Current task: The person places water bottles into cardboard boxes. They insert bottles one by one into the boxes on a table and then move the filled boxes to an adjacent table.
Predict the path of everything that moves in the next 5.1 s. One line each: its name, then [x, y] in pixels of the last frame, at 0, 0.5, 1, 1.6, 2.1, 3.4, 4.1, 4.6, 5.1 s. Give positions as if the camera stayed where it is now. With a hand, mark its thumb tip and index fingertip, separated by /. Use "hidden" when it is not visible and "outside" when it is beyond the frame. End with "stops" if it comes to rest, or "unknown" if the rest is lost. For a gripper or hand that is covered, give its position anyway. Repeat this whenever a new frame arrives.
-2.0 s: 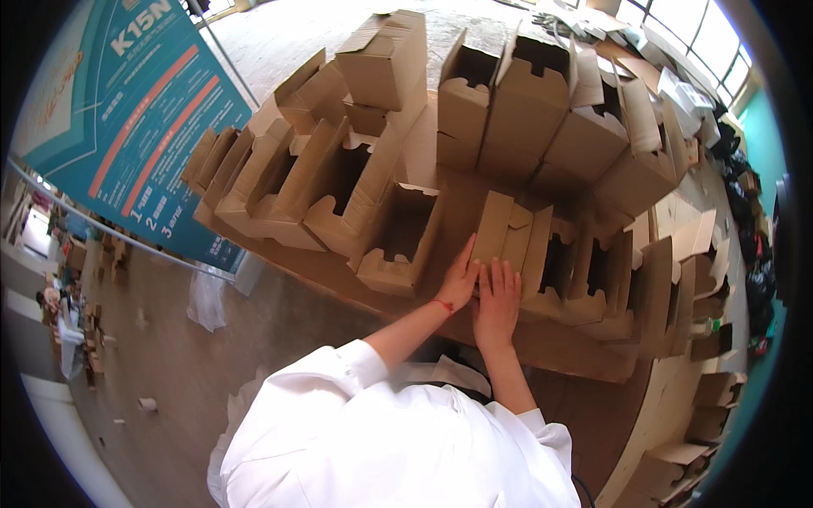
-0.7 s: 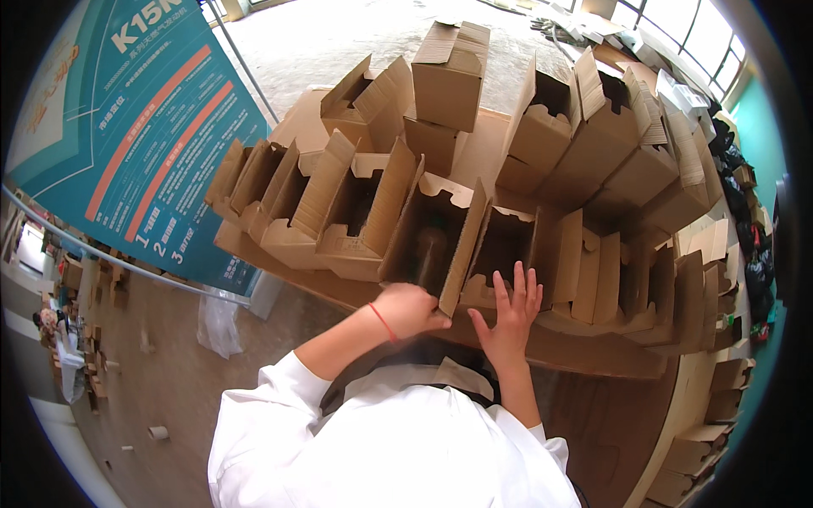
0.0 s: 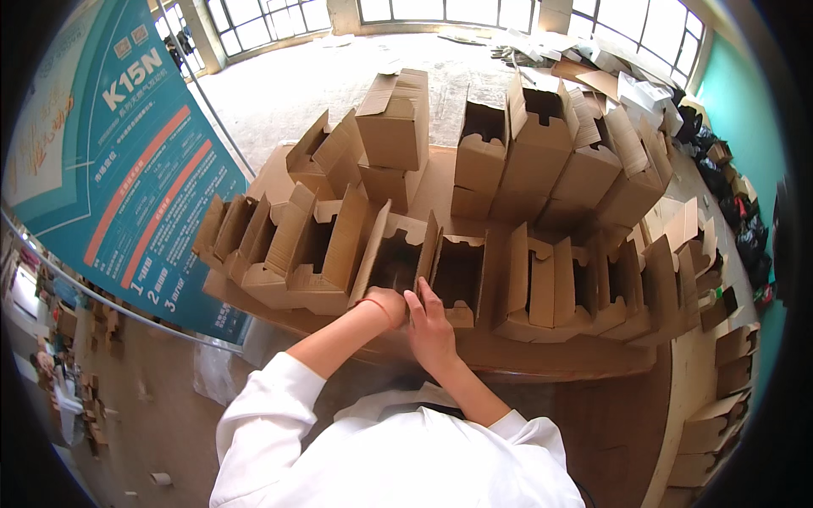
brown cardboard box: [457, 279] [457, 279] [457, 279] [457, 279] [480, 267] [481, 290] [473, 283] [478, 278] [483, 274]
clear water bottle with green cap: [401, 273] [393, 282] [385, 290] [408, 287] [454, 305] [462, 291] hidden hidden hidden
left hand: [397, 319]/[390, 317] [392, 307]/[384, 302] [401, 265]/[395, 277] [381, 276]/[407, 282] [447, 287]/[457, 298] [465, 313]/[452, 296] [463, 346]/[462, 303] [452, 333]/[461, 300] [459, 329]/[470, 302]
right hand: [415, 318]/[408, 291] [414, 318]/[404, 292] [408, 318]/[399, 293] [447, 324]/[457, 292] [453, 318]/[448, 300] [458, 352]/[452, 345] [458, 342]/[462, 308] [463, 333]/[466, 300] [468, 324]/[472, 292]

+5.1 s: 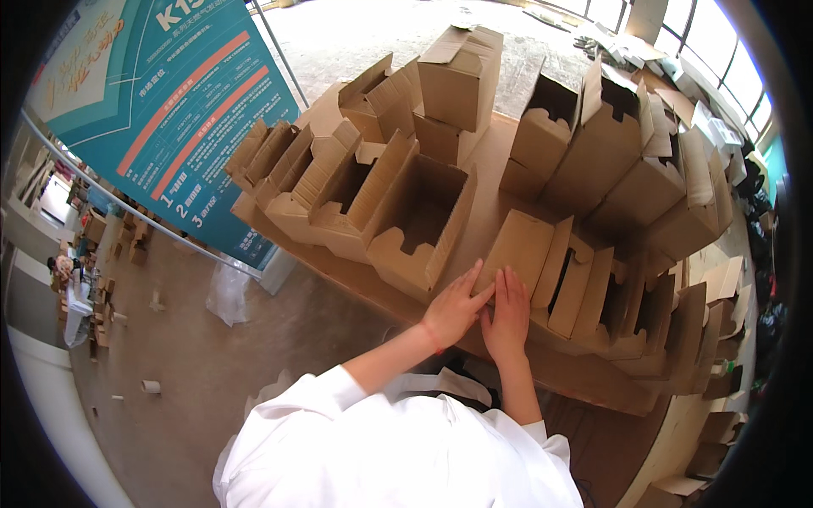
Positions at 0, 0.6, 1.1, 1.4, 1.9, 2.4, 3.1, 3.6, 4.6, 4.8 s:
brown cardboard box: [420, 221] [420, 221] [420, 221] [420, 221] [420, 221] [420, 221] [420, 221] [439, 207] [446, 229] [451, 230]
brown cardboard box: [352, 194] [352, 194] [352, 194] [352, 194] [361, 205] [353, 199] [358, 201] [379, 162] stops
clear water bottle with green cap: hidden hidden [357, 207] [357, 207] [357, 207] [350, 199] [339, 187] [365, 232] [457, 254] [456, 251]
left hand: [476, 308]/[495, 283] [365, 249]/[357, 198] [330, 243]/[337, 205] [339, 239]/[346, 207] [319, 258]/[317, 255] [361, 238]/[359, 234] [328, 185]/[339, 169] [328, 225]/[382, 218] [454, 278]/[465, 263] [455, 289]/[459, 270]
right hand: [487, 305]/[500, 273] [358, 271]/[349, 246] [356, 249]/[346, 215] [324, 254]/[308, 228] [336, 262]/[338, 247] [332, 279]/[334, 256] [346, 273]/[348, 254] [452, 267]/[467, 236] [459, 279]/[464, 251] [465, 281]/[478, 250]

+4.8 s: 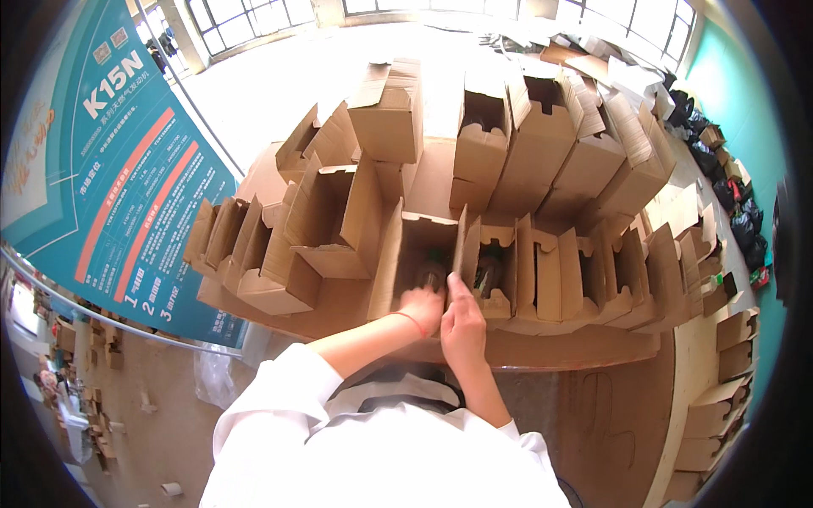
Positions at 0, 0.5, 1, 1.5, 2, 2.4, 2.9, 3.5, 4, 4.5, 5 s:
brown cardboard box: [333, 218] [333, 218] [333, 218] [333, 218] [347, 254] stops
clear water bottle with green cap: [429, 279] [415, 271] hidden hidden hidden hidden hidden hidden hidden hidden hidden
clear water bottle with green cap: hidden hidden hidden hidden hidden hidden hidden [269, 245] [222, 222] [337, 246] [353, 271]
left hand: [440, 315]/[437, 296] [404, 324]/[387, 277] [396, 304]/[385, 267] [345, 263]/[338, 238] [331, 308]/[338, 308] [283, 270]/[284, 272] [297, 289]/[297, 282] [280, 253]/[269, 232] [212, 254]/[196, 221] [344, 266]/[337, 236] [350, 286]/[341, 270]
right hand: [451, 306]/[454, 275] [415, 324]/[431, 277] [409, 334]/[418, 292] [404, 332]/[403, 291] [406, 331]/[405, 289] unknown

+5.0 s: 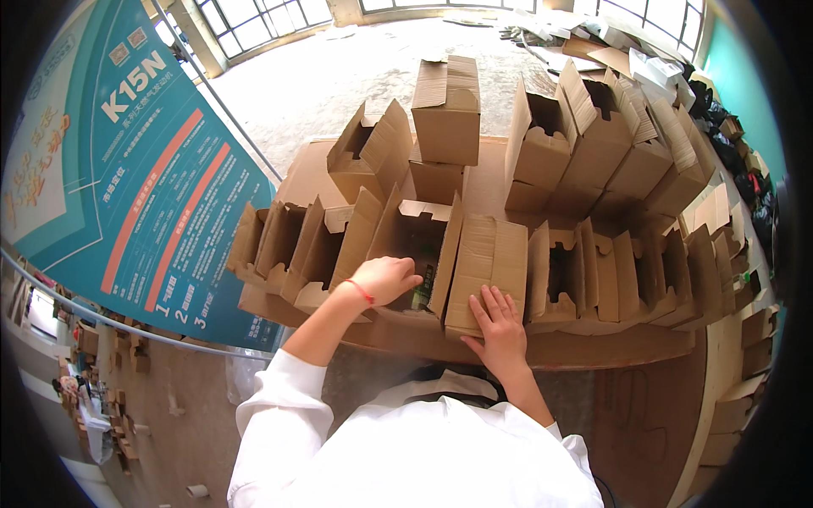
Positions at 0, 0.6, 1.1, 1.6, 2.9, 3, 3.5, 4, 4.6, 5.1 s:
brown cardboard box: [488, 277] [486, 276] [491, 275] [490, 274] [514, 263] stops
brown cardboard box: [414, 258] [415, 260] [417, 254] [421, 261] [438, 257] [442, 247] [425, 259] stops
brown cardboard box: [333, 258] [333, 258] [333, 258] [333, 258] [333, 258] [333, 258] [323, 253] [362, 244] [353, 242] [353, 242]
brown cardboard box: [282, 248] [282, 248] [282, 248] [282, 248] [282, 248] [282, 248] [282, 248] [300, 246] [309, 256] [285, 259]
clear water bottle with green cap: hidden hidden hidden hidden hidden hidden [275, 247] [275, 247] [275, 247] [295, 257]
left hand: [416, 294]/[405, 278] [388, 300]/[412, 233] [433, 269]/[448, 233] [408, 248]/[395, 227] [421, 256]/[405, 242] [419, 280]/[406, 261] [310, 303]/[310, 300] [317, 288]/[322, 272] [323, 280]/[321, 262] [340, 283]/[318, 251]
right hand: [468, 337]/[474, 298] [460, 338]/[467, 295] [429, 311]/[436, 280] [460, 298]/[467, 284] [454, 313]/[463, 282] [412, 307]/[422, 277] [349, 297]/[362, 258] [382, 280]/[388, 243] [318, 323]/[310, 309] [317, 319]/[306, 305]

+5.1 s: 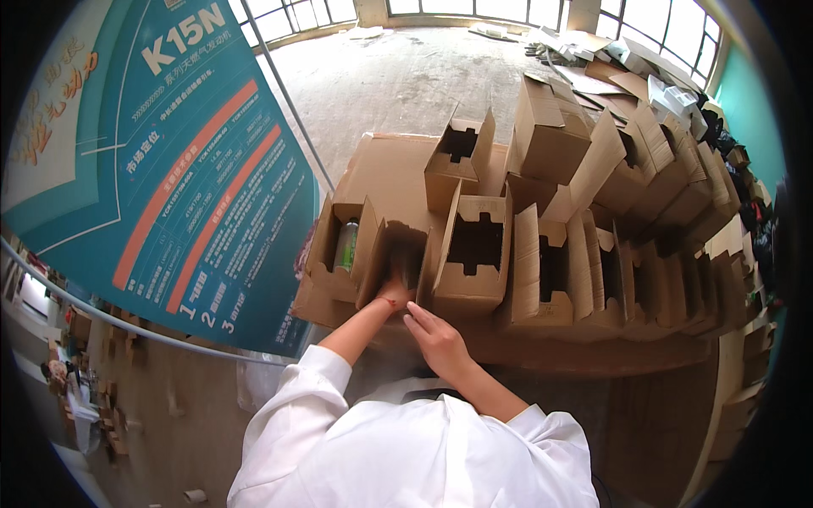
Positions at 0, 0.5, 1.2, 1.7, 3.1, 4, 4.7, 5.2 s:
clear water bottle with green cap: [400, 263] [403, 278] [421, 279] [473, 270] [472, 262] hidden hidden [477, 263]
left hand: [415, 291]/[389, 256] [385, 264]/[401, 269] [368, 266]/[411, 281] [459, 257]/[447, 241] [467, 302]/[463, 296] [455, 330]/[462, 287] [455, 323]/[461, 297] [359, 258]/[341, 231]
right hand: [420, 332]/[410, 317] [423, 335]/[420, 328] [459, 281]/[465, 258] [461, 317]/[461, 309] [468, 327]/[468, 312] [458, 321]/[469, 290] [471, 325]/[469, 291] [404, 340]/[399, 301]

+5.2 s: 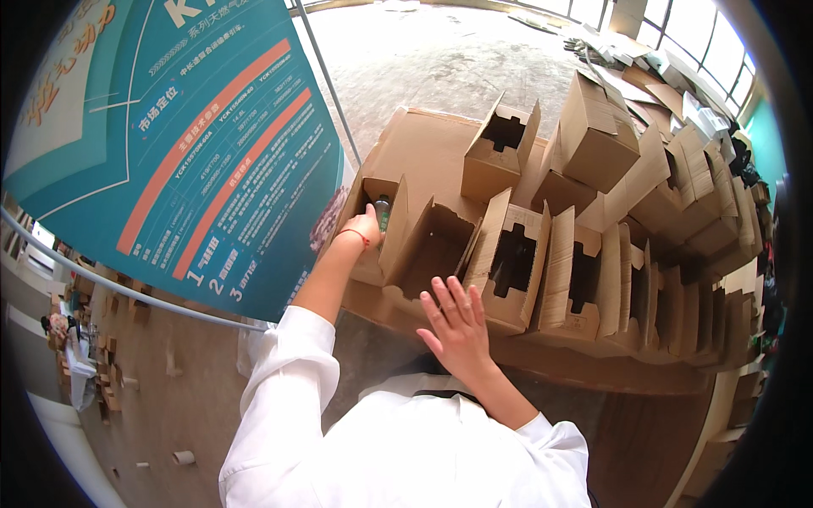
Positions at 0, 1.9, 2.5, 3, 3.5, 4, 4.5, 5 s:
clear water bottle with green cap: [380, 216] [356, 228] [423, 264] [430, 261] [425, 249] [437, 252] [433, 260] [427, 270]
left hand: [384, 238]/[367, 207] [324, 221]/[341, 205] [421, 256]/[423, 250] [437, 260]/[416, 246] [411, 304]/[414, 259] [431, 285]/[438, 259] [375, 261]/[370, 256] [403, 255]/[394, 244]
right hand: [427, 334]/[428, 294] [398, 304]/[405, 268] [429, 321]/[435, 298] [430, 327]/[428, 322] [431, 334]/[429, 327] [437, 335]/[431, 318] [366, 286]/[367, 269] [365, 289]/[367, 287]

